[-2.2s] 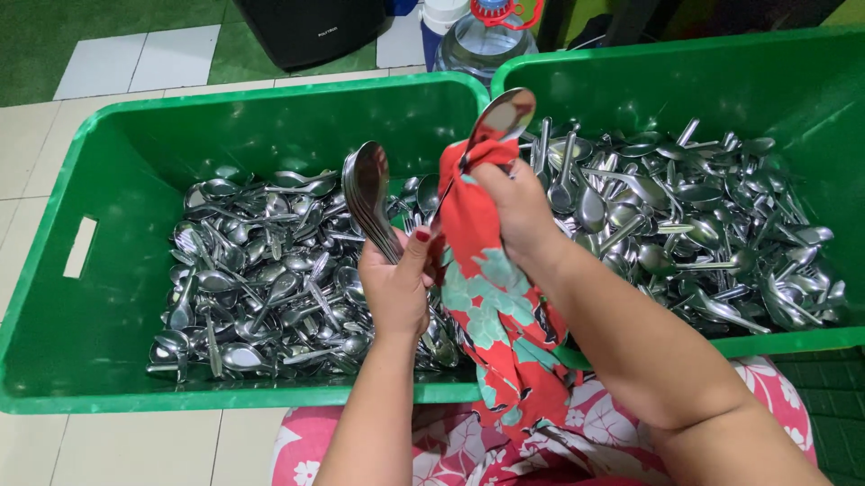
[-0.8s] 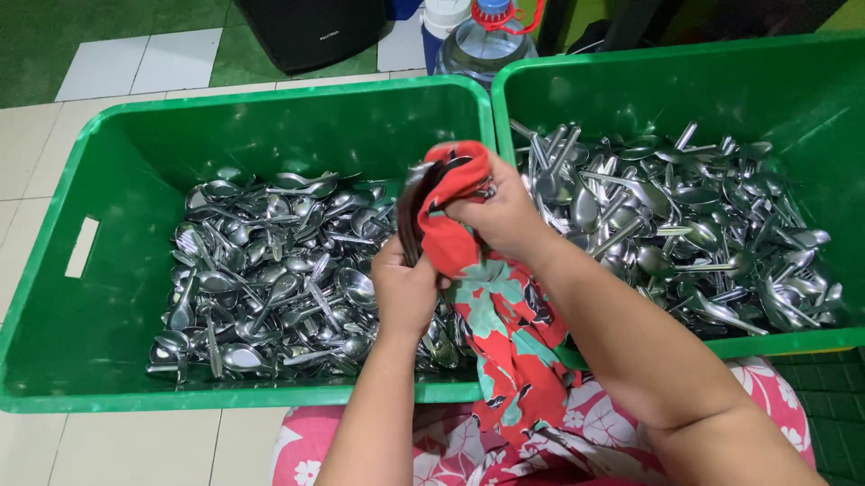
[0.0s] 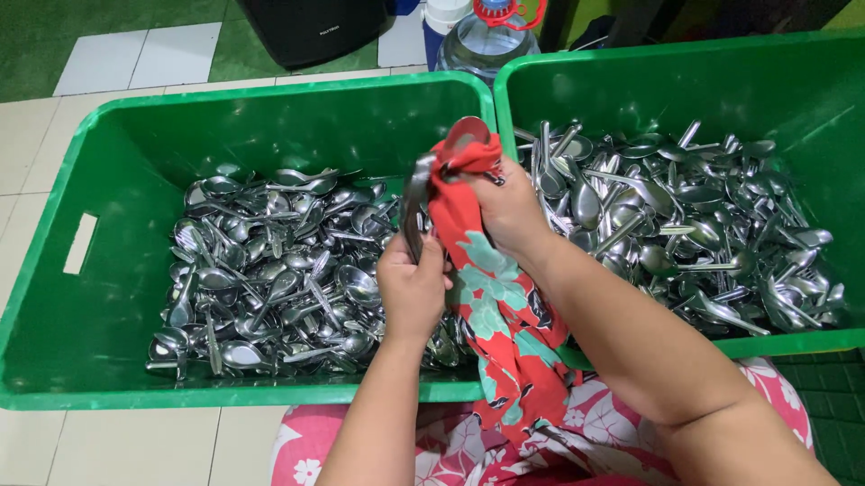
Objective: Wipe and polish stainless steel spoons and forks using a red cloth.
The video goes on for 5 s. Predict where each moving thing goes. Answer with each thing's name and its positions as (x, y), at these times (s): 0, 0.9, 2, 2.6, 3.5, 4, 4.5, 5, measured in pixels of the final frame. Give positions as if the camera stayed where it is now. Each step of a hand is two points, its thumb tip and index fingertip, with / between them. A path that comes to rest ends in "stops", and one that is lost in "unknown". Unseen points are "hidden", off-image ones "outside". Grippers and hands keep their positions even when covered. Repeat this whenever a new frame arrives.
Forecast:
red floral cloth: (497, 286) (513, 276) (500, 310) (498, 297) (508, 279) (510, 278) (518, 276) (506, 280)
stack of steel spoons: (415, 209) (428, 202) (410, 202) (408, 204) (419, 138) (457, 162) (454, 174) (436, 166)
steel spoon: (465, 146) (469, 199) (456, 157) (481, 135) (579, 122) hidden hidden hidden
left hand: (431, 234)/(440, 249) (446, 227)/(444, 242) (421, 217)/(429, 237) (426, 228)/(429, 239) (424, 157)/(457, 182) (454, 184)/(471, 206) (470, 193)/(472, 209) (447, 188)/(458, 206)
right hand: (449, 176)/(449, 165) (510, 136)/(505, 135) (439, 218)/(438, 213) (443, 202)/(443, 191) (516, 146)/(504, 164) (492, 157)/(497, 131) (503, 132)/(500, 127) (463, 177)/(468, 152)

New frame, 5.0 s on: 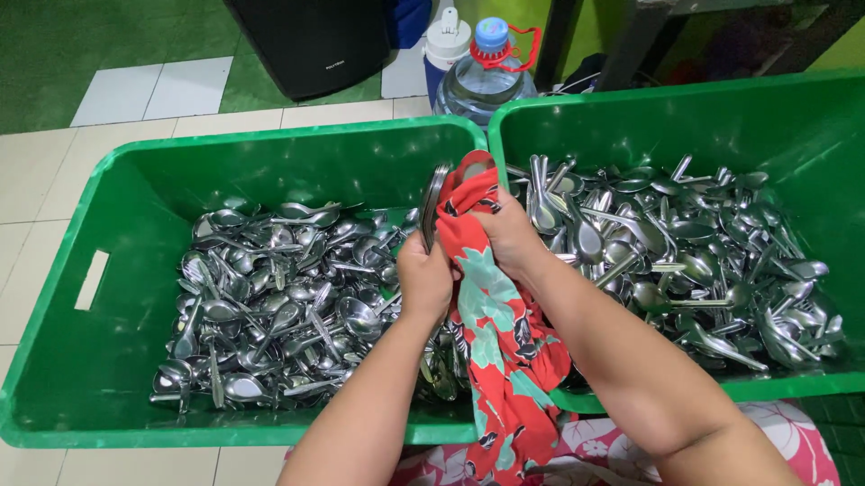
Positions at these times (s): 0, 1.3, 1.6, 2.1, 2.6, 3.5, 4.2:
stack of steel spoons: (431, 208) (456, 206) (436, 200) (435, 201) (432, 195) (452, 210) (447, 203)
steel spoon: (473, 180) (495, 176) (469, 173) (515, 162) (502, 160) (592, 206) (592, 206)
left hand: (442, 228)/(453, 246) (452, 230)/(457, 244) (440, 226)/(442, 240) (454, 219)/(449, 236) (439, 216)/(436, 237) (467, 231)/(472, 247) (459, 227)/(460, 242)
right hand: (457, 219)/(461, 195) (497, 200)/(491, 190) (456, 216)/(453, 212) (492, 195)/(497, 197) (467, 216)/(470, 214) (473, 199)/(480, 184) (472, 212)/(479, 189)

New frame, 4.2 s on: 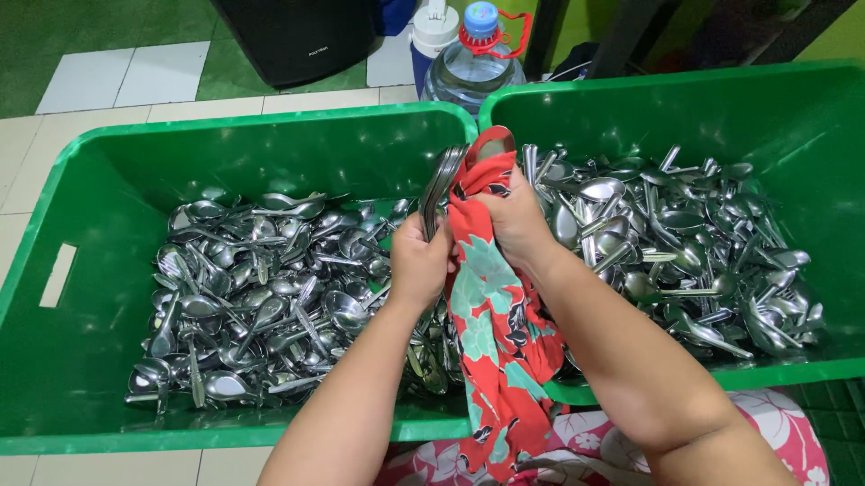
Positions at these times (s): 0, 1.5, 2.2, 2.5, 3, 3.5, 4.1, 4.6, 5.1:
red floral cloth: (499, 311) (502, 324) (494, 314) (493, 314) (501, 305) (503, 307) (498, 307) (501, 301) (512, 295)
stack of steel spoons: (438, 190) (446, 188) (423, 188) (424, 180) (448, 182) (440, 191) (443, 190) (455, 189) (462, 194)
steel spoon: (491, 151) (478, 147) (497, 145) (512, 133) hidden hidden hidden hidden hidden
steel spoon: hidden hidden hidden hidden hidden hidden (487, 149) (509, 146) (501, 150)
left hand: (451, 216)/(452, 231) (445, 217)/(438, 237) (447, 205)/(437, 218) (427, 208)/(439, 217) (447, 216)/(460, 228) (455, 220)/(454, 232) (452, 215)/(454, 234) (462, 219)/(459, 234) (468, 224)/(464, 239)
right hand: (464, 200)/(472, 176) (454, 192)/(452, 203) (464, 197)/(471, 196) (471, 194)/(476, 197) (505, 165)/(499, 163) (487, 165)/(488, 158) (466, 191)/(476, 172) (474, 188)/(490, 162) (526, 147)/(514, 161)

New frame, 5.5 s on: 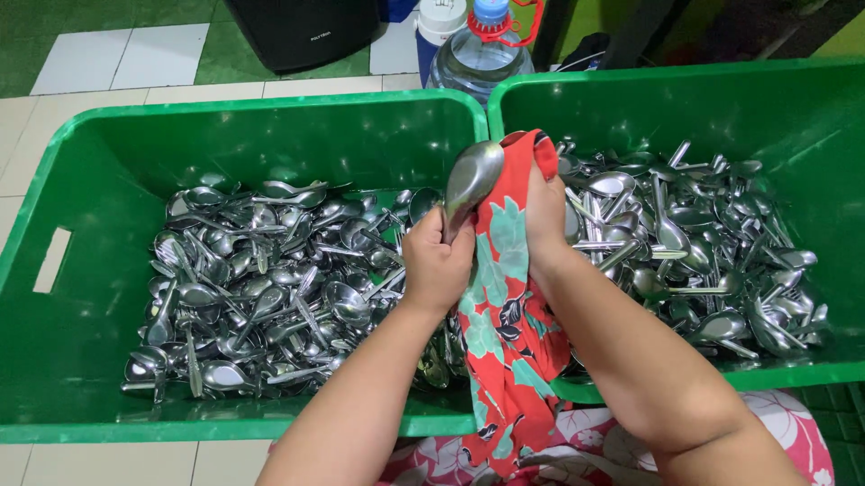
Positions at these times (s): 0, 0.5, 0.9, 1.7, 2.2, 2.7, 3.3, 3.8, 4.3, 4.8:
red floral cloth: (511, 297) (503, 314) (505, 303) (503, 299) (519, 277) (511, 284) (521, 267) (499, 300) (512, 287) (523, 264)
stack of steel spoons: (469, 186) (451, 179) (444, 185) (420, 170) (455, 174) (459, 172) (455, 188) (412, 168) (424, 172) (442, 177)
steel spoon: (504, 145) (496, 148) (530, 140) (556, 123) hidden hidden (620, 177) stops
left hand: (467, 222)/(459, 237) (450, 211)/(445, 230) (468, 200)/(456, 215) (427, 203)/(437, 218) (460, 203)/(478, 213) (453, 202)/(464, 215) (494, 222)/(479, 217) (449, 200)/(438, 206) (464, 209)/(457, 202) (468, 218)/(458, 217)
right hand: (523, 155)/(509, 166) (470, 186)/(469, 191) (504, 173)/(511, 185) (509, 172)/(507, 179) (568, 118)/(538, 127) (535, 129)/(523, 120) (523, 149)/(529, 117) (471, 311)/(494, 278) (521, 220)/(505, 208) (561, 145)/(510, 156)

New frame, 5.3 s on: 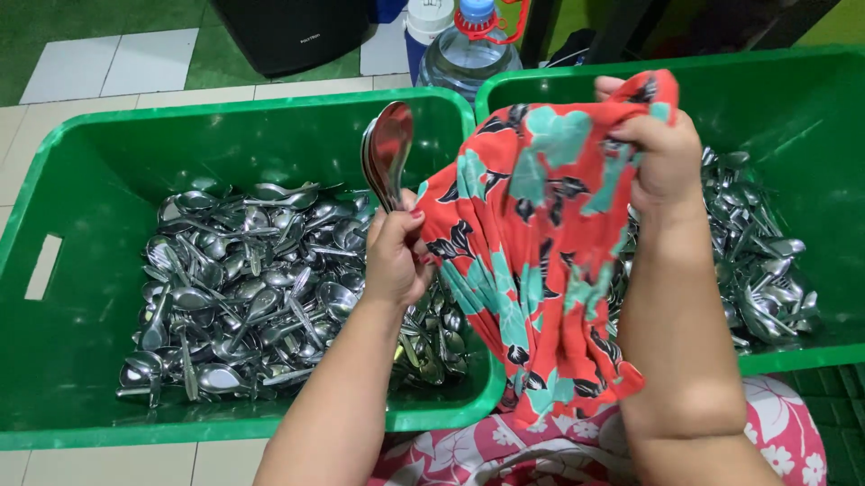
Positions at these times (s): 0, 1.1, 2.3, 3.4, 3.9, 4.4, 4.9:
red floral cloth: (538, 243) (506, 258) (496, 285) (508, 273) (508, 277) (505, 271) (511, 265)
stack of steel spoons: (387, 158) (365, 159) (399, 160) (456, 180) (443, 186) (445, 180) (462, 186)
left hand: (420, 212)/(410, 215) (394, 189)/(394, 207) (436, 199)/(429, 190) (457, 209)/(468, 236) (460, 222)/(463, 230) (460, 211)/(454, 232) (470, 223)/(460, 241)
right hand: (614, 131)/(595, 99) (487, 200)/(524, 101) (564, 211)/(510, 195) (480, 200)/(482, 134) (499, 156)/(494, 158) (477, 172)/(497, 128) (510, 137)/(508, 144)

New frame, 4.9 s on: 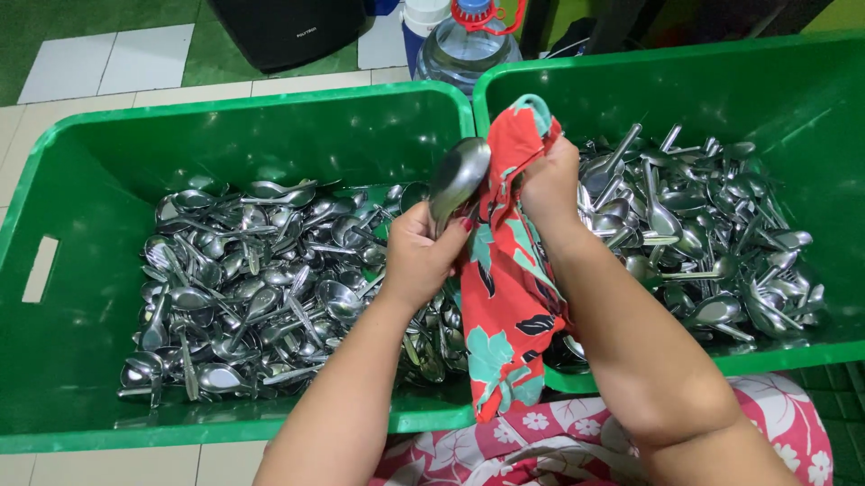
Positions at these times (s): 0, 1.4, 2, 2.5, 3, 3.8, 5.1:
red floral cloth: (508, 263) (491, 285) (524, 235) (516, 251) (500, 272) (501, 266) (495, 287)
stack of steel spoons: (457, 184) (425, 178) (410, 172) (418, 175) (444, 190) (444, 185) (438, 182)
steel spoon: hidden hidden hidden hidden hidden (493, 134) (475, 136)
left hand: (465, 221)/(455, 239) (453, 201)/(446, 205) (416, 195)/(451, 193) (421, 199)/(455, 199) (465, 217)/(462, 232) (454, 209)/(454, 228) (438, 211)/(435, 229)
right hand: (505, 133)/(503, 139) (450, 189)/(449, 179) (517, 154)/(503, 149) (510, 147)/(483, 148) (469, 203)/(478, 122) (479, 157)/(488, 135) (460, 174)/(454, 175)

